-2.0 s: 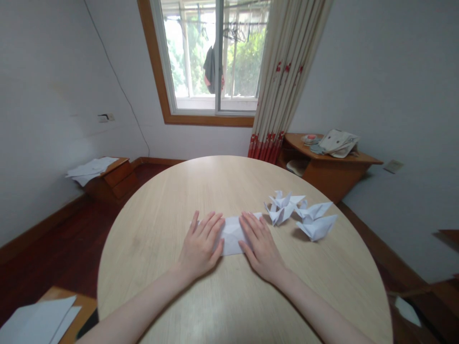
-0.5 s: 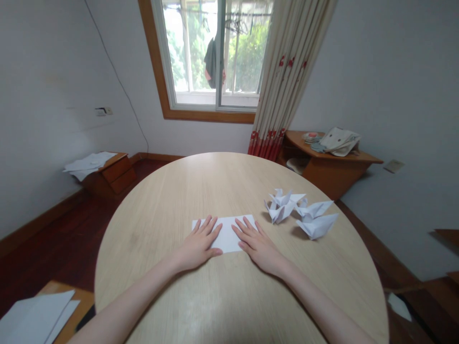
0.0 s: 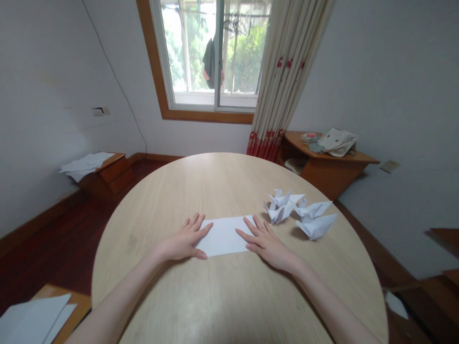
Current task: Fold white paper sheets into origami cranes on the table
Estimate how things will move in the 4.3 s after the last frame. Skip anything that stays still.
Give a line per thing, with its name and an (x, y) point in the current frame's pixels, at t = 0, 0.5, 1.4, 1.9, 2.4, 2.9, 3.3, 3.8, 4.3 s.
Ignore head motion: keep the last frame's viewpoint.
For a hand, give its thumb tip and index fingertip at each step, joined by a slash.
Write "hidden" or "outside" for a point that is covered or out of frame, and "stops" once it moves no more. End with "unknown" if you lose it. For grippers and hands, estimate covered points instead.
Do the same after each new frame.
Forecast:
white origami paper sheet: (224, 236) (225, 237) (223, 236) (224, 235) (224, 226) (224, 228) (225, 247) (224, 247) (221, 241)
left hand: (206, 256)/(213, 224) (201, 262)/(210, 224) (203, 256)/(212, 215) (208, 227)/(214, 215) (204, 218)/(212, 214) (206, 225)/(209, 228) (212, 226)/(206, 243) (216, 244)/(217, 242) (223, 271)/(222, 232)
right hand: (246, 243)/(234, 231) (256, 241)/(241, 228) (256, 239)/(246, 218) (248, 237)/(250, 213) (255, 227)/(260, 203) (269, 225)/(253, 236) (238, 247)/(229, 240) (234, 254)/(226, 239) (236, 271)/(227, 243)

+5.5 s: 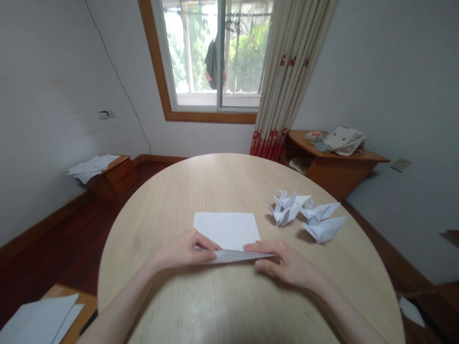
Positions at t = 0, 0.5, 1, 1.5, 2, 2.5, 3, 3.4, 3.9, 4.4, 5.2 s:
white origami paper sheet: (228, 240) (232, 240) (232, 245) (230, 245) (230, 244) (229, 246) (230, 248) (229, 249) (230, 250) (233, 249) (237, 243)
left hand: (218, 256)/(222, 265) (202, 246)/(226, 242) (212, 233)/(216, 223) (218, 230)/(225, 223) (234, 254)/(228, 228) (230, 250)/(226, 229) (231, 255)/(227, 228) (230, 259)/(218, 229) (228, 261)/(216, 229) (222, 239)/(217, 231) (226, 238)/(224, 229)
right hand: (252, 263)/(241, 252) (258, 242)/(250, 235) (259, 234)/(258, 218) (255, 239)/(247, 222) (240, 250)/(234, 228) (237, 253)/(233, 230) (238, 256)/(233, 232) (239, 255)/(234, 231) (246, 248)/(240, 229) (248, 238)/(244, 225) (265, 238)/(251, 233)

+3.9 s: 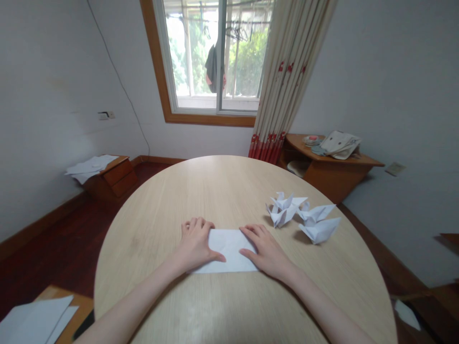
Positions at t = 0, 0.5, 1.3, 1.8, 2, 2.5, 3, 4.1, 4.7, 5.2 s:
white origami paper sheet: (227, 250) (231, 250) (234, 243) (234, 243) (234, 242) (236, 242) (238, 248) (235, 246) (235, 246) (241, 251)
left hand: (226, 262)/(214, 230) (220, 239)/(215, 232) (223, 238)/(222, 229) (222, 239)/(218, 231) (222, 239)/(219, 230) (219, 235)/(219, 238) (222, 240)/(220, 246) (231, 254)/(223, 244) (228, 263)/(217, 244) (212, 249)/(222, 249)
right hand: (243, 249)/(238, 230) (246, 238)/(241, 225) (262, 238)/(248, 233) (258, 244)/(247, 237) (258, 244)/(247, 238) (260, 238)/(253, 241) (260, 240)/(255, 248) (238, 260)/(237, 238) (253, 270)/(241, 245) (276, 267)/(257, 254)

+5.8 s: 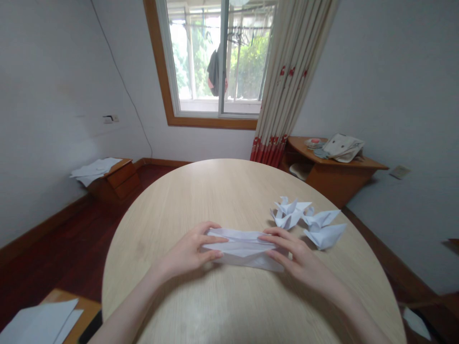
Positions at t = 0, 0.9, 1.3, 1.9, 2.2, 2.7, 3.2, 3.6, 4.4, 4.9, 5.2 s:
white origami paper sheet: (243, 248) (245, 252) (245, 252) (245, 250) (246, 248) (248, 249) (247, 257) (248, 256) (248, 248) (242, 259) (245, 272)
left hand: (222, 252)/(229, 243) (223, 259)/(234, 255) (221, 260)/(229, 259) (207, 251)/(233, 232) (220, 241)/(224, 216) (224, 243)/(231, 222) (235, 253)/(228, 224) (237, 251)/(232, 249) (238, 252)/(230, 241) (229, 238)/(226, 245) (232, 246)/(230, 251)
right hand: (267, 248)/(256, 241) (266, 247)/(261, 254) (268, 252)/(254, 252) (262, 242)/(255, 217) (260, 238)/(259, 230) (261, 248)/(248, 237) (259, 250)/(248, 240) (273, 263)/(250, 237) (256, 249)/(260, 228) (248, 260)/(243, 255) (248, 260)/(247, 258)

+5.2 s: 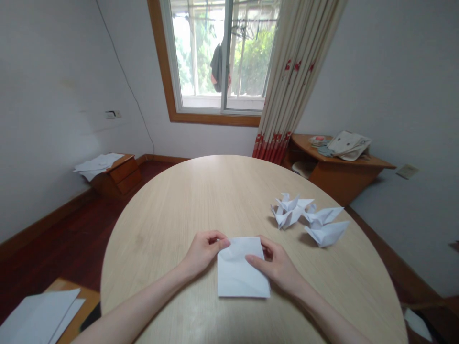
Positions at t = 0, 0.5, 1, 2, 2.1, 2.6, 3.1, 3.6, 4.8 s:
white origami paper sheet: (242, 267) (242, 280) (237, 267) (239, 262) (239, 262) (238, 260) (239, 260) (238, 259) (240, 265)
left hand: (230, 241)/(229, 246) (236, 248)/(234, 243) (226, 239)/(224, 251) (231, 251)/(237, 250) (230, 251)/(237, 250) (228, 254)/(237, 247) (232, 292)/(237, 246) (234, 275)/(238, 243) (227, 246)/(234, 248)
right hand: (246, 255)/(246, 253) (245, 253)/(246, 259) (247, 245)/(247, 254) (248, 251)/(235, 245) (248, 253)/(232, 243) (244, 265)/(234, 241) (241, 302)/(236, 238) (239, 280)/(235, 241) (250, 246)/(243, 242)

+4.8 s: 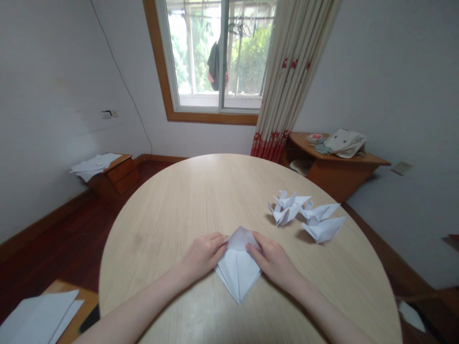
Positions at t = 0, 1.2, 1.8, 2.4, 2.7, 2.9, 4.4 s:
white origami paper sheet: (239, 263) (238, 261) (239, 262) (238, 263) (238, 263) (238, 263) (233, 253)
left hand: (226, 244)/(232, 246) (224, 252)/(234, 252) (230, 259)/(233, 257) (229, 256)/(228, 256) (230, 255)/(226, 257) (229, 254)/(226, 257) (224, 246)/(229, 246)
right hand: (248, 243)/(242, 239) (251, 250)/(240, 252) (250, 255)/(236, 261) (256, 256)/(243, 261) (256, 255)/(248, 262) (257, 255)/(249, 262) (251, 266)/(244, 271)

